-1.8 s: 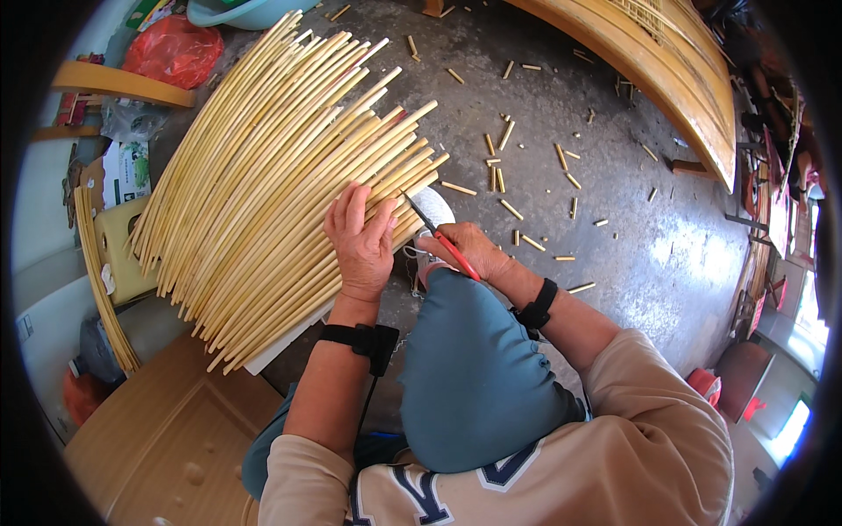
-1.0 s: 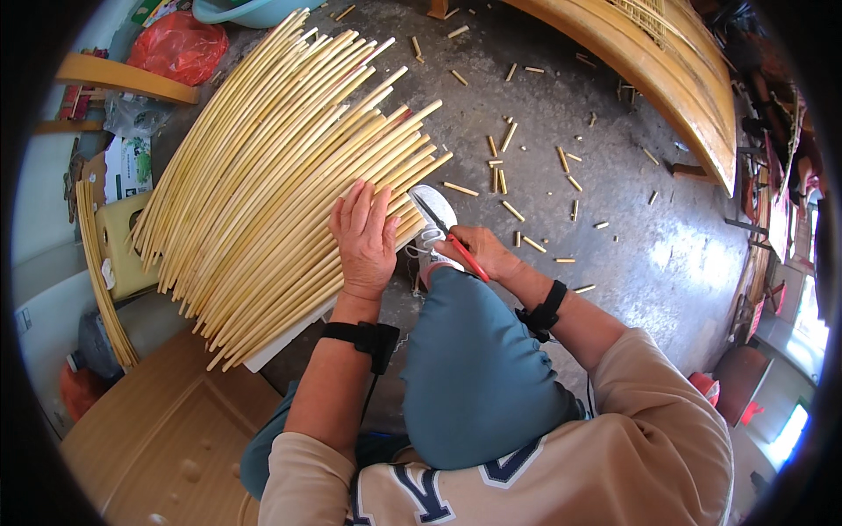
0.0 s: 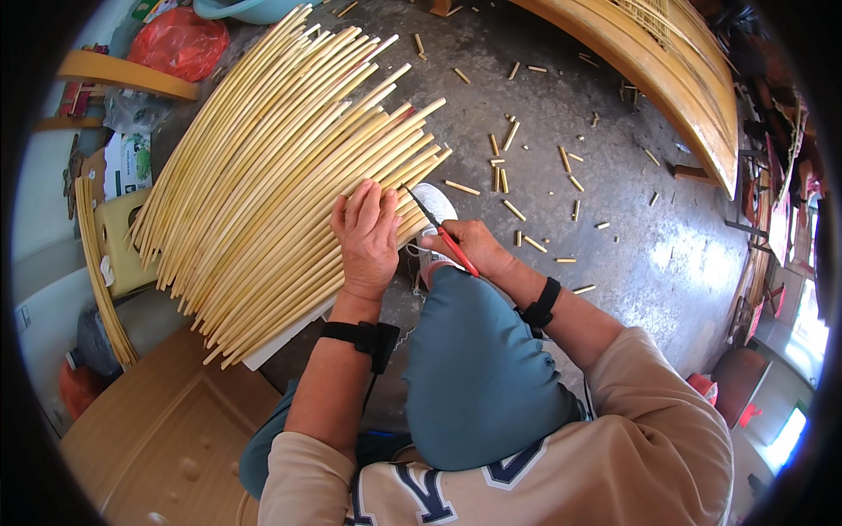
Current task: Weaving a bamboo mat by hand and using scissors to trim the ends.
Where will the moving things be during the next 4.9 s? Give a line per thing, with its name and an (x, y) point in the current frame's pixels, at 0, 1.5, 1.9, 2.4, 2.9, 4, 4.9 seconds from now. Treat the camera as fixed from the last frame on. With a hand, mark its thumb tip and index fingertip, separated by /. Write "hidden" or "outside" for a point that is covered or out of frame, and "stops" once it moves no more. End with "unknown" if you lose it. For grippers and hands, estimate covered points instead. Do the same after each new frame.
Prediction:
red-handled scissors: (445, 235) (438, 229) (440, 227) (440, 225) (486, 234) (491, 219) (450, 228)
bamboo stick mat: hidden (277, 187) (275, 190) (276, 191) (278, 177) (271, 204) (285, 180)
right hand: (423, 241)/(445, 243) (410, 227)/(437, 234) (413, 229)/(438, 237) (413, 227)/(437, 237) (467, 226)/(478, 245) (462, 222)/(470, 220) (436, 232)/(452, 237)

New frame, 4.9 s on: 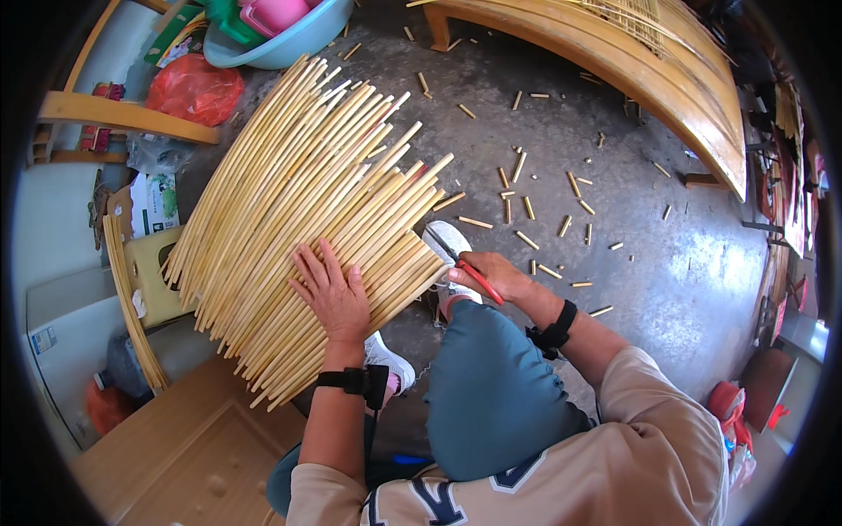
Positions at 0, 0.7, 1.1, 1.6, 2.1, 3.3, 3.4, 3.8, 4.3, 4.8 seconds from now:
right hand: (447, 271)/(465, 273) (438, 280)/(462, 272) (438, 277)/(464, 274) (437, 275)/(465, 274) (437, 275)/(465, 278) (434, 279)/(459, 277) (433, 278)/(458, 276) (429, 271)/(454, 273) (429, 276)/(454, 275) (435, 278)/(455, 277)

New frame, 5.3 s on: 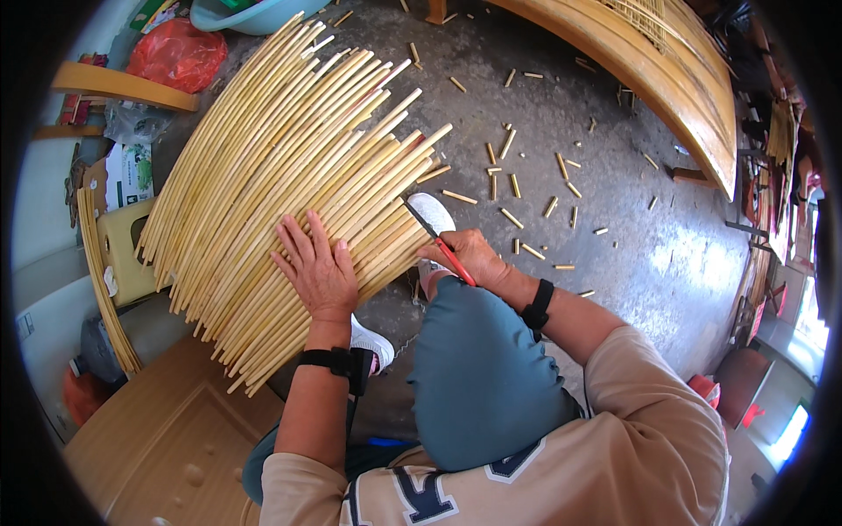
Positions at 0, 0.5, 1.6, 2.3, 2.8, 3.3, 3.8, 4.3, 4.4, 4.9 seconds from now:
red-handled scissors: (439, 242) (443, 235) (437, 236) (552, 269) (514, 416) (520, 411) (536, 398) (566, 395) (574, 392) (595, 380)
bamboo stick mat: (283, 203) hidden (285, 203) (272, 175) stops
right hand: (421, 256)/(440, 251) (423, 245)/(450, 246) (414, 238)/(436, 237) (539, 286)/(552, 268) (502, 430)/(535, 392) (501, 417)/(542, 390) (513, 407)/(554, 372) (532, 399)/(574, 369) (541, 393)/(583, 362) (563, 381)/(605, 350)

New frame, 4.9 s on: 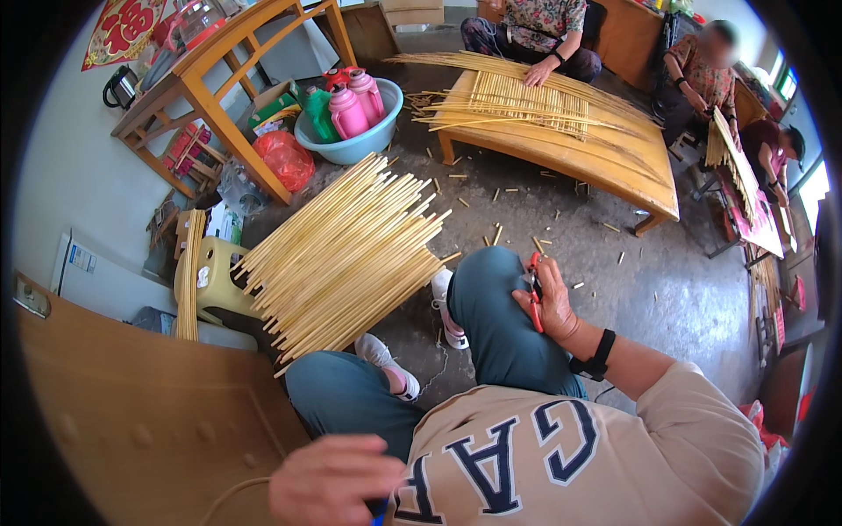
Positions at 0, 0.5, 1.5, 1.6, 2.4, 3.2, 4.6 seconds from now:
red-handled scissors: (535, 289) (539, 291) (536, 289) (537, 289) (533, 290) (521, 275) (479, 292)
bamboo stick mat: (339, 259) (339, 259) (339, 259) (339, 259) (339, 259) (339, 259) (354, 275)
left hand: (370, 519)/(384, 500) outside outside outside outside (315, 447)/(321, 414) (322, 274)/(304, 254)
right hand: (515, 293)/(527, 261) (520, 292)/(532, 265) (524, 283)/(538, 258) (523, 283)/(538, 258) (517, 283)/(532, 258) (501, 282)/(515, 279) (467, 290)/(468, 287)

